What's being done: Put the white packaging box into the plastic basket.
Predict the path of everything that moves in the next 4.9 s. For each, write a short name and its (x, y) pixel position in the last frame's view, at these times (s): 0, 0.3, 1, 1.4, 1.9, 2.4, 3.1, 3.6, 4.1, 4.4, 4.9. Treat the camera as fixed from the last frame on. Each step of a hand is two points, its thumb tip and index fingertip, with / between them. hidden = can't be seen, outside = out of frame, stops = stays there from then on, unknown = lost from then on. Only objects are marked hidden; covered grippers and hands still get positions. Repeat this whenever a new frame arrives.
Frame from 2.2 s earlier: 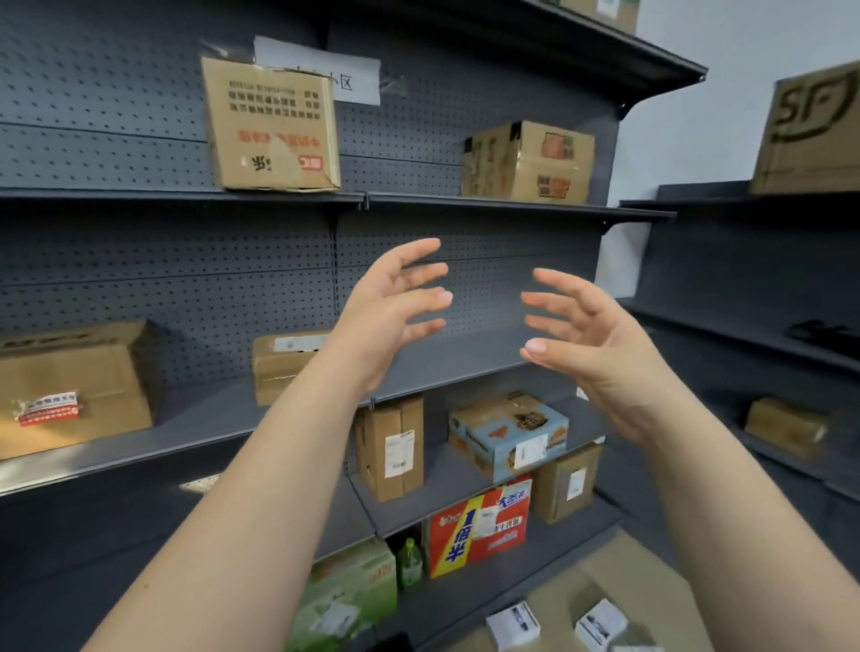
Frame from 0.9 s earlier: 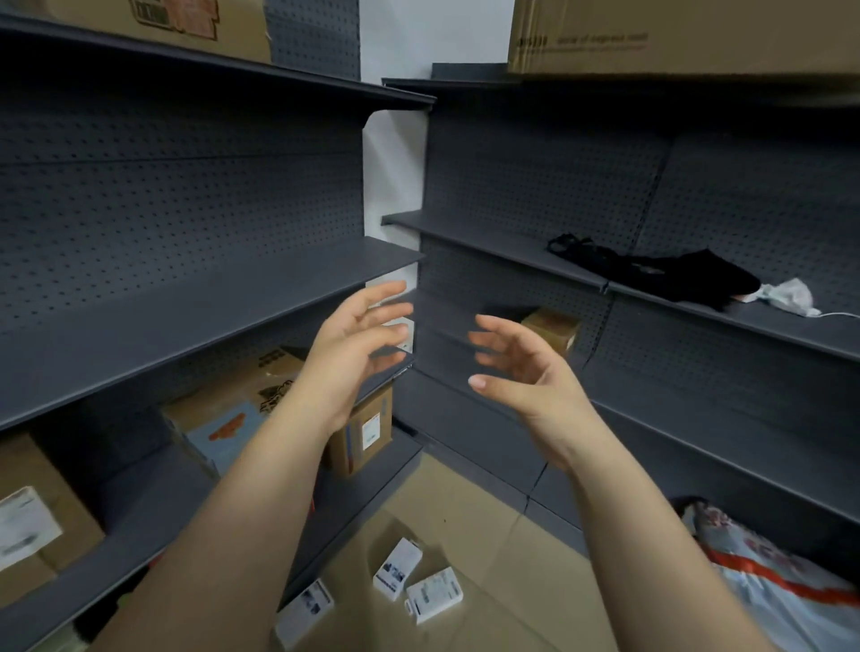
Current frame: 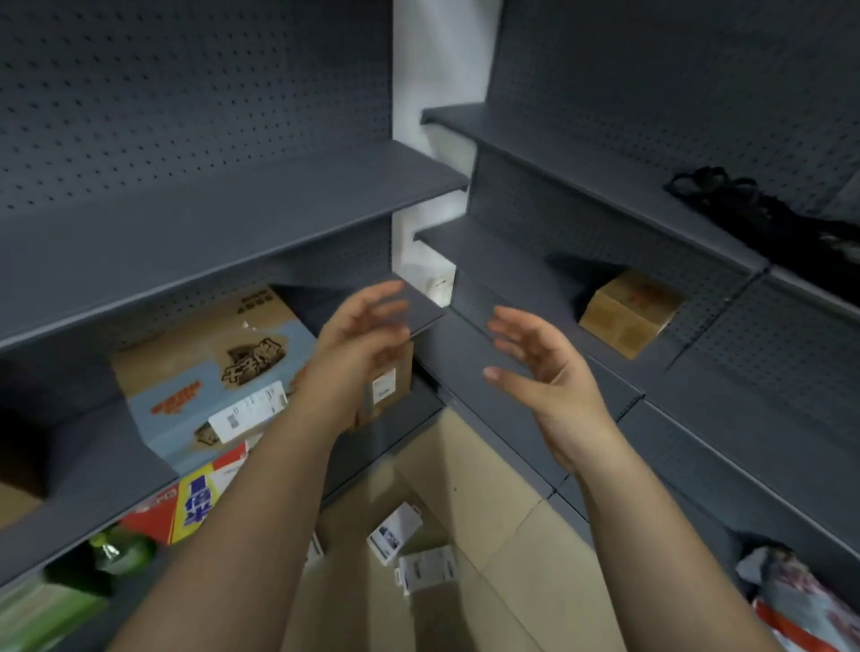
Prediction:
white packaging box with shipping label: (395, 532) (395, 532) (395, 532) (395, 532) (394, 534) (393, 492) (386, 468) (390, 455) (408, 457) (417, 448) (393, 354)
left hand: (403, 335)/(404, 288) (416, 379)/(416, 346) (379, 517)/(381, 503) (364, 522)/(364, 511) (370, 529)/(371, 535) (383, 510)/(368, 497) (391, 501)/(387, 484) (390, 488)/(386, 473) (396, 486)/(398, 474) (406, 477)/(405, 463) (361, 402)/(360, 375)
right hand: (479, 378)/(496, 316) (462, 395)/(470, 354) (416, 500)/(413, 490) (423, 517)/(422, 512) (419, 529)/(421, 517) (409, 494)/(410, 480) (411, 466)/(412, 445) (403, 485)/(404, 465) (419, 487)/(422, 476) (434, 480)/(431, 460) (410, 413)/(413, 393)

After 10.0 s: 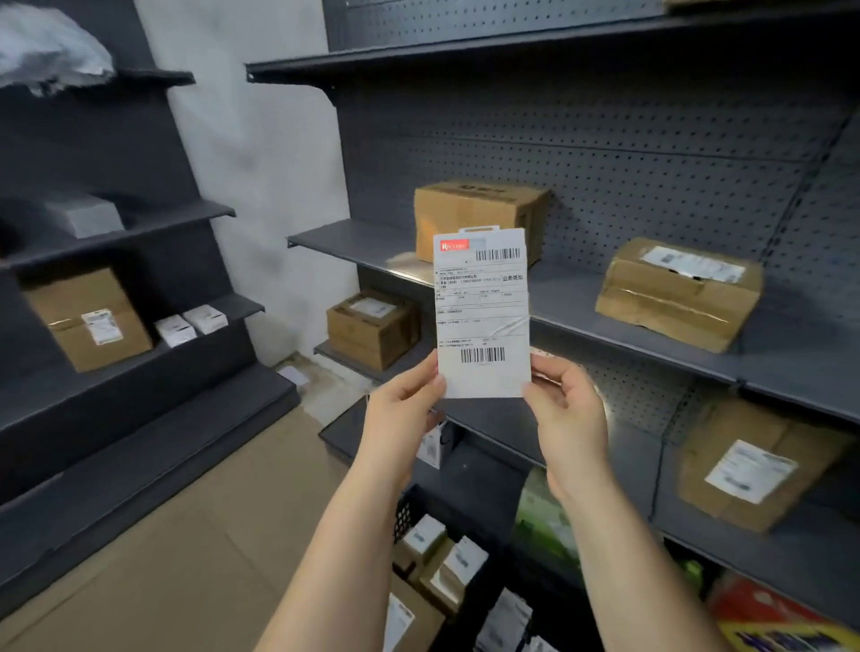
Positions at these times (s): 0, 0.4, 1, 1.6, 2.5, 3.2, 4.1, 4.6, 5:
white packaging box with shipping label: (482, 313) (501, 362) (544, 488) (520, 595) (519, 615) (509, 626) (503, 630) (506, 617) (506, 617)
left hand: (438, 379)/(442, 349) (460, 412)/(471, 389) (493, 523)/(509, 509) (490, 613)/(500, 599) (493, 625)/(504, 611) (487, 605)/(503, 626) (483, 599)/(495, 619) (492, 605)/(502, 606) (500, 597)/(507, 580)
right hand: (523, 384)/(525, 359) (532, 440)/(539, 419) (550, 569)/(562, 553) (528, 648)/(535, 632) (528, 649)/(524, 632) (529, 638)/(517, 638) (534, 642)/(521, 638) (530, 637)/(535, 628) (531, 639)/(546, 622)

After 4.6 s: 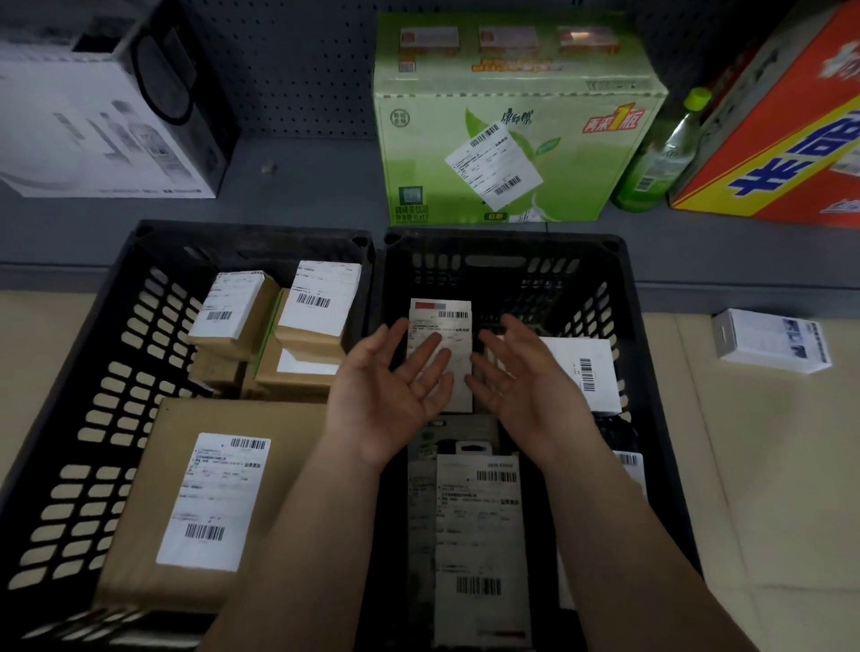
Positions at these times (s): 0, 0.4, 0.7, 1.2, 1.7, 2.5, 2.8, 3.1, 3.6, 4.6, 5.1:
left hand: (396, 328)/(418, 321) (411, 260)/(411, 214) unknown
right hand: (499, 337)/(498, 318) (579, 315)/(579, 250) unknown

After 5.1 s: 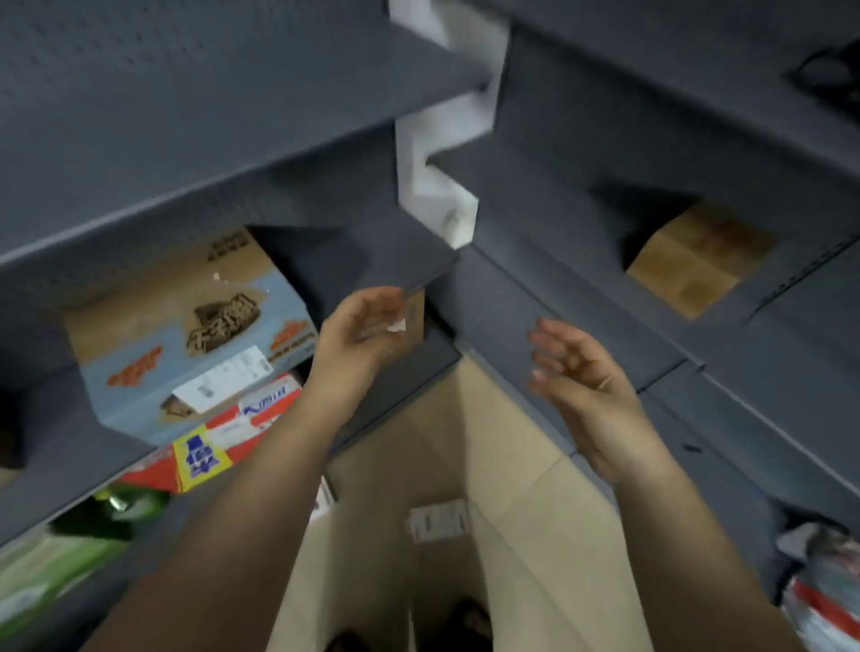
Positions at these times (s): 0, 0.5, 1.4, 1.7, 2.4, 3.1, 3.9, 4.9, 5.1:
white packaging box with shipping label: (439, 522) (439, 522) (439, 522) (438, 525) (417, 425) (425, 412) (413, 421) outside hidden
left hand: (402, 344)/(401, 302) (412, 480)/(413, 459) (408, 490)/(409, 498) (411, 501)/(414, 514) (394, 441)/(397, 428) (398, 427)/(389, 417) (401, 463)/(390, 450) outside/(67, 68) outside
right hand: (524, 371)/(536, 326) (466, 476)/(470, 458) (456, 487)/(457, 486) (453, 506)/(456, 507) (444, 425)/(439, 408) (452, 408)/(456, 405) (414, 459)/(426, 444) (165, 113)/outside outside

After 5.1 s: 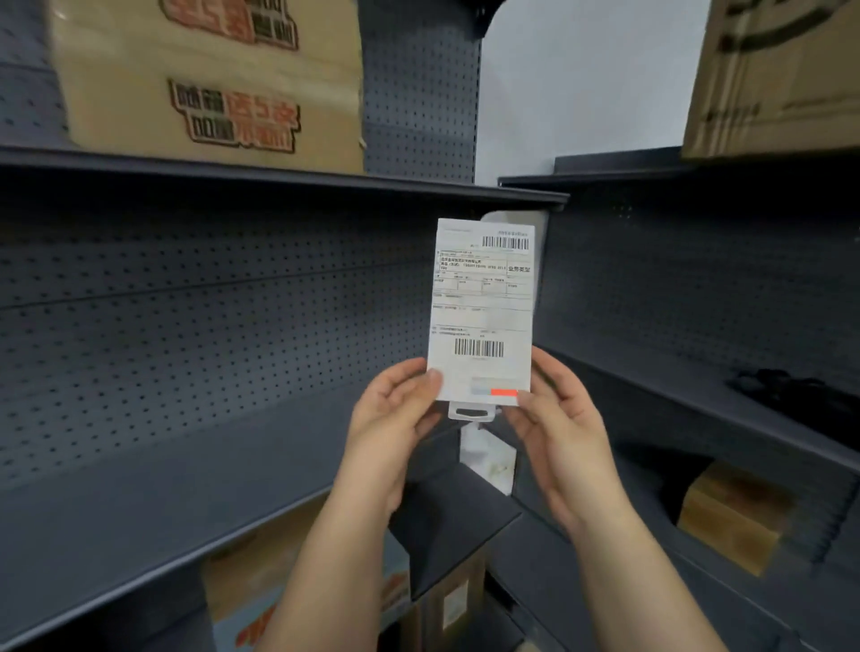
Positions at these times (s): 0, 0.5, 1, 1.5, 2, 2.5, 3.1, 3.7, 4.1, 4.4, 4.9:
white packaging box with shipping label: (481, 312) (476, 216) (401, 327) hidden hidden hidden hidden hidden hidden hidden hidden
left hand: (440, 379)/(430, 367) (411, 313)/(403, 291) (359, 470)/(322, 425) unknown
right hand: (513, 397)/(519, 353) (507, 308)/(506, 260) (446, 416)/(434, 349) outside unknown

